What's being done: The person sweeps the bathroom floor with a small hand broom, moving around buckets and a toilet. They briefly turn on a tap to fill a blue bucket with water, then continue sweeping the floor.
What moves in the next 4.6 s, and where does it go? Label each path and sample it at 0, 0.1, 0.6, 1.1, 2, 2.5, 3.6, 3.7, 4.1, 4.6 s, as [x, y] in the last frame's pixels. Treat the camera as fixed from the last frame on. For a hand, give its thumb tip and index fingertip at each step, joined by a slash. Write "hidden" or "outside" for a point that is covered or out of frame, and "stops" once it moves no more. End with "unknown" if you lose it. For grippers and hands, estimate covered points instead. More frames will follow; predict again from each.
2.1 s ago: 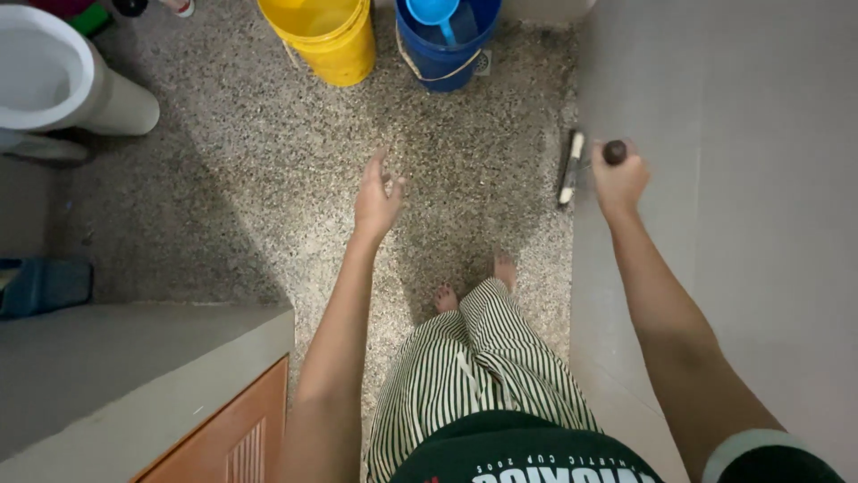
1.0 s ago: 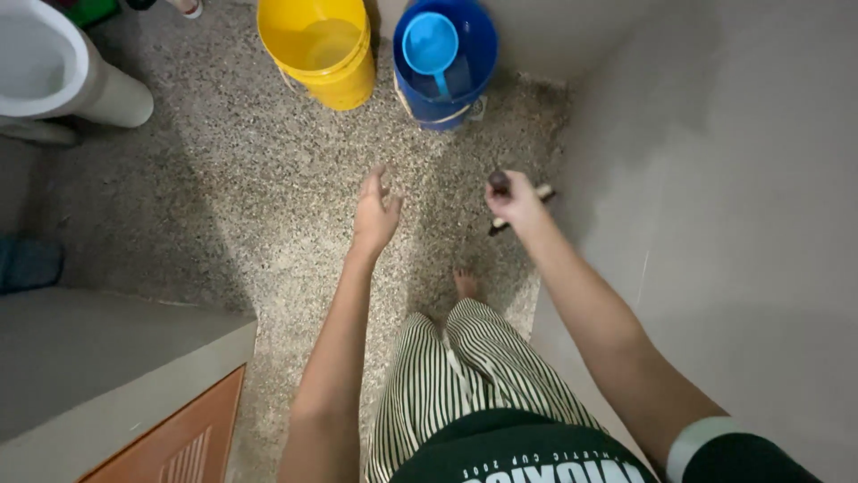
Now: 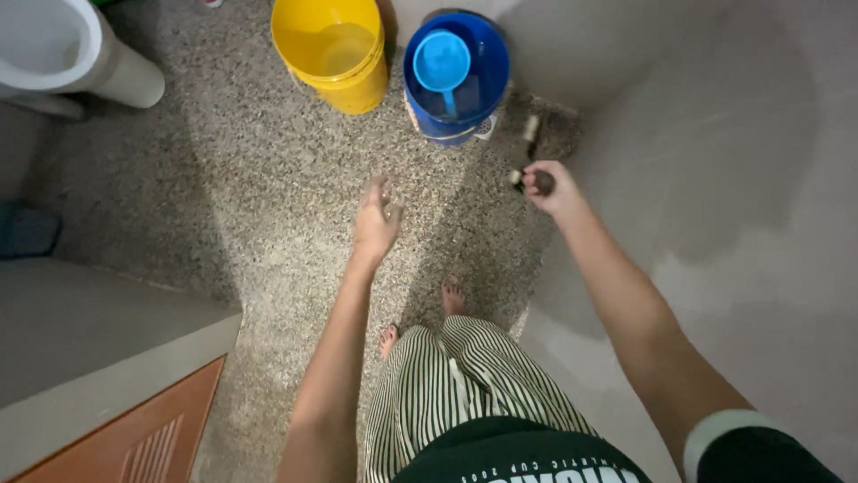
small broom with black bristles and dark handle: [534, 162] [517, 156] [509, 220] [400, 291] [506, 228] [579, 206] [547, 150] [537, 147] [501, 207] [322, 328]
left hand: [401, 204]/[381, 175] [393, 207]/[371, 176] [380, 217]/[360, 186] [352, 254]/[331, 224] [350, 283]/[329, 251] [369, 265]/[349, 234] [401, 210]/[380, 180] [391, 213]/[367, 185] [347, 241]/[322, 219] [286, 317]/[253, 305]
right hand: [539, 164]/[535, 170] [531, 163]/[531, 169] [542, 234]/[547, 242] [440, 291]/[445, 291] [532, 243]/[540, 248] [603, 198]/[598, 205] [565, 147]/[563, 154] [556, 151]/[557, 157] [532, 208]/[532, 214] [361, 328]/[366, 326]

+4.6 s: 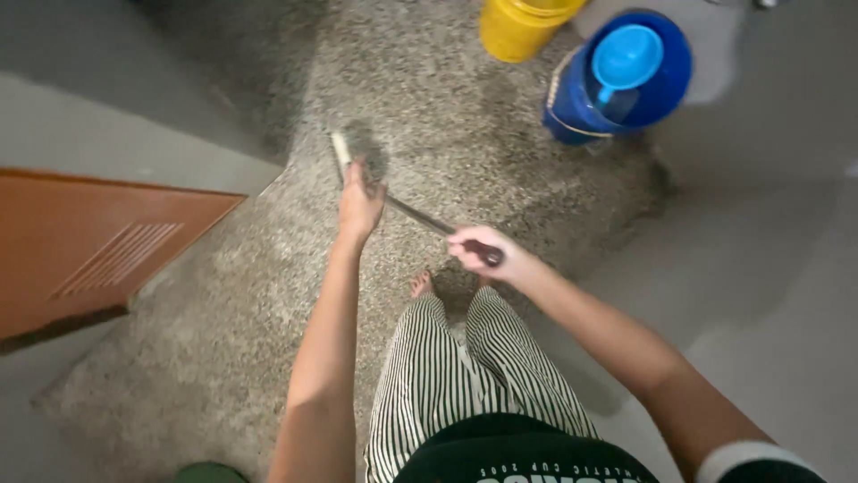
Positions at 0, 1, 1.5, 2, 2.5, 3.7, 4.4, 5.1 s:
small broom with black bristles and dark handle: [418, 216] [511, 144] [332, 152] [399, 90] [473, 52] outside outside outside
left hand: [383, 187]/[361, 157] [335, 190]/[308, 163] [294, 187]/[265, 165] [282, 122]/[250, 95] [280, 71]/[251, 44] outside outside outside
right hand: [454, 238]/[460, 239] [535, 163]/[540, 166] [377, 153]/[377, 155] [450, 74]/[458, 81] [505, 69]/[508, 70] outside outside outside

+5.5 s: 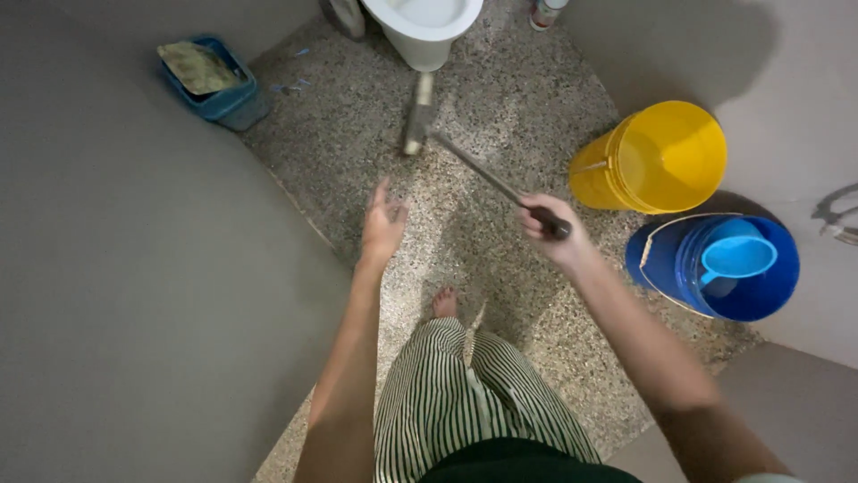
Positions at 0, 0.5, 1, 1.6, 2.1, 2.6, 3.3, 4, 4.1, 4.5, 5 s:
small broom with black bristles and dark handle: [479, 168] [454, 142] [562, 166] [524, 98] [609, 102] [543, 37] [586, 67] [550, 71] [572, 93] [593, 93] [541, 152]
left hand: [408, 202]/[386, 174] [381, 199]/[359, 172] [425, 185]/[410, 153] [444, 145]/[430, 113] [492, 68]/[481, 30] [485, 26]/outside [477, 11]/outside [486, 10]/outside [487, 16]/outside [509, 42]/[515, 10] [538, 67]/[547, 38]
right hand: [527, 197]/[529, 200] [502, 158]/[494, 161] [600, 192]/[599, 199] [561, 121]/[559, 131] [638, 126]/[631, 136] [585, 72]/[582, 79] [601, 94]/[599, 100] [586, 101]/[577, 104] [604, 123]/[597, 126] [590, 130]/[588, 133] [565, 192]/[561, 198]

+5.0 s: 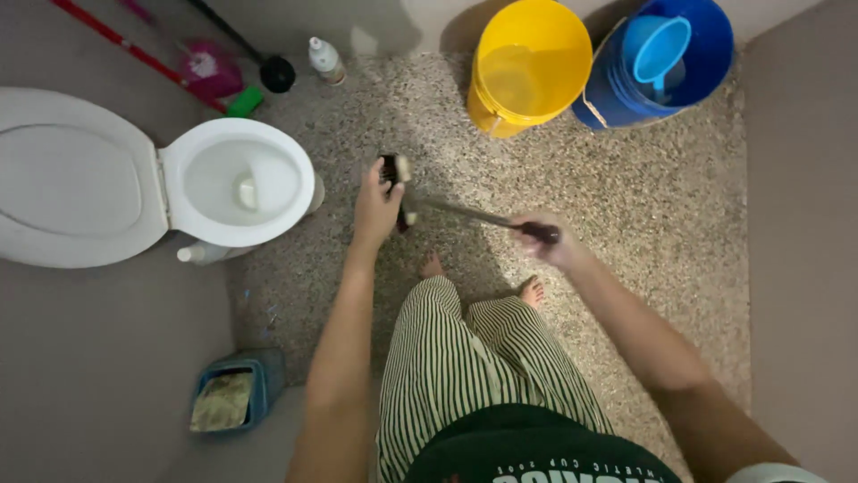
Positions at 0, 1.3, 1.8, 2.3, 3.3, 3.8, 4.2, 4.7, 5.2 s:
small broom with black bristles and dark handle: [469, 213] [694, 226] [739, 254] [758, 216] outside outside outside outside outside
left hand: [401, 185]/[380, 159] [592, 208]/[575, 174] [627, 208]/[612, 174] [650, 211]/[637, 173] [734, 114]/[736, 75] outside outside outside outside
right hand: [517, 219]/[520, 223] [724, 238]/[721, 242] [770, 291]/[758, 287] [781, 242]/[778, 245] outside outside outside outside outside

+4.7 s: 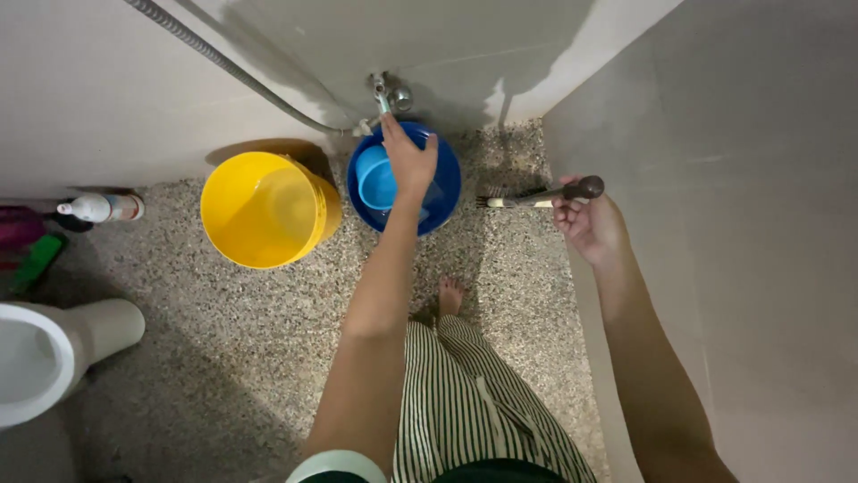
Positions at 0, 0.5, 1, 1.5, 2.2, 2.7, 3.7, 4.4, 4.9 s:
small broom with black bristles and dark handle: [540, 197] [541, 195] [541, 195] [547, 197] [546, 198] [546, 200] [573, 244] [498, 229] [563, 315]
left hand: [433, 137]/[385, 114] [455, 131]/[406, 103] [444, 136]/[409, 103] [423, 131]/[404, 95] [413, 136]/[405, 100] [417, 128]/[405, 94] [444, 161]/[429, 127] [380, 262]/[359, 233] [392, 302]/[374, 277]
right hand: [583, 182]/[568, 183] [584, 178]/[565, 181] [585, 180]/[567, 185] [595, 187]/[579, 191] [591, 184]/[576, 188] [590, 190]/[574, 192] [623, 259]/[619, 261] [499, 251]/[504, 250] [581, 354]/[581, 352]

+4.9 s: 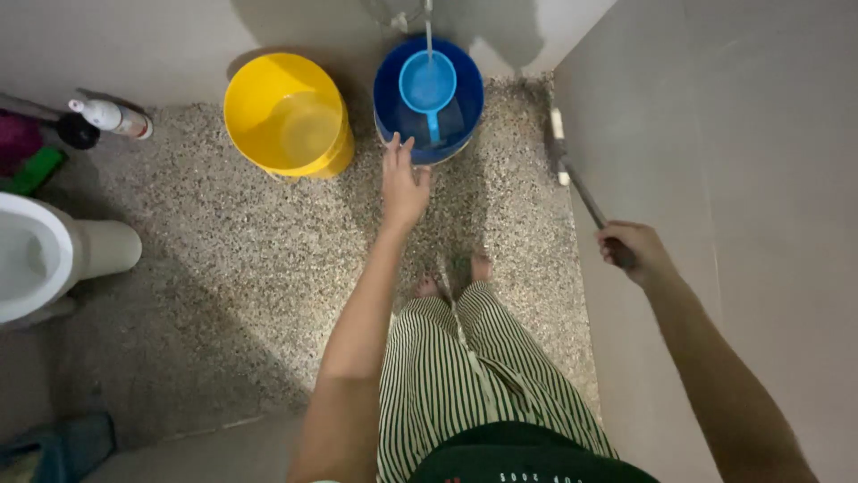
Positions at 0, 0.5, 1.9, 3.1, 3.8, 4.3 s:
small broom with black bristles and dark handle: [586, 197] [530, 201] [503, 261] [397, 355] [412, 403] [342, 420]
left hand: [424, 169]/[409, 140] [406, 226]/[383, 200] [388, 395]/[354, 386] outside outside outside
right hand: [602, 233]/[600, 235] [551, 212]/[552, 215] [550, 252]/[557, 255] [432, 332]/[437, 328] [454, 395]/[455, 392] [368, 389]/[375, 388]

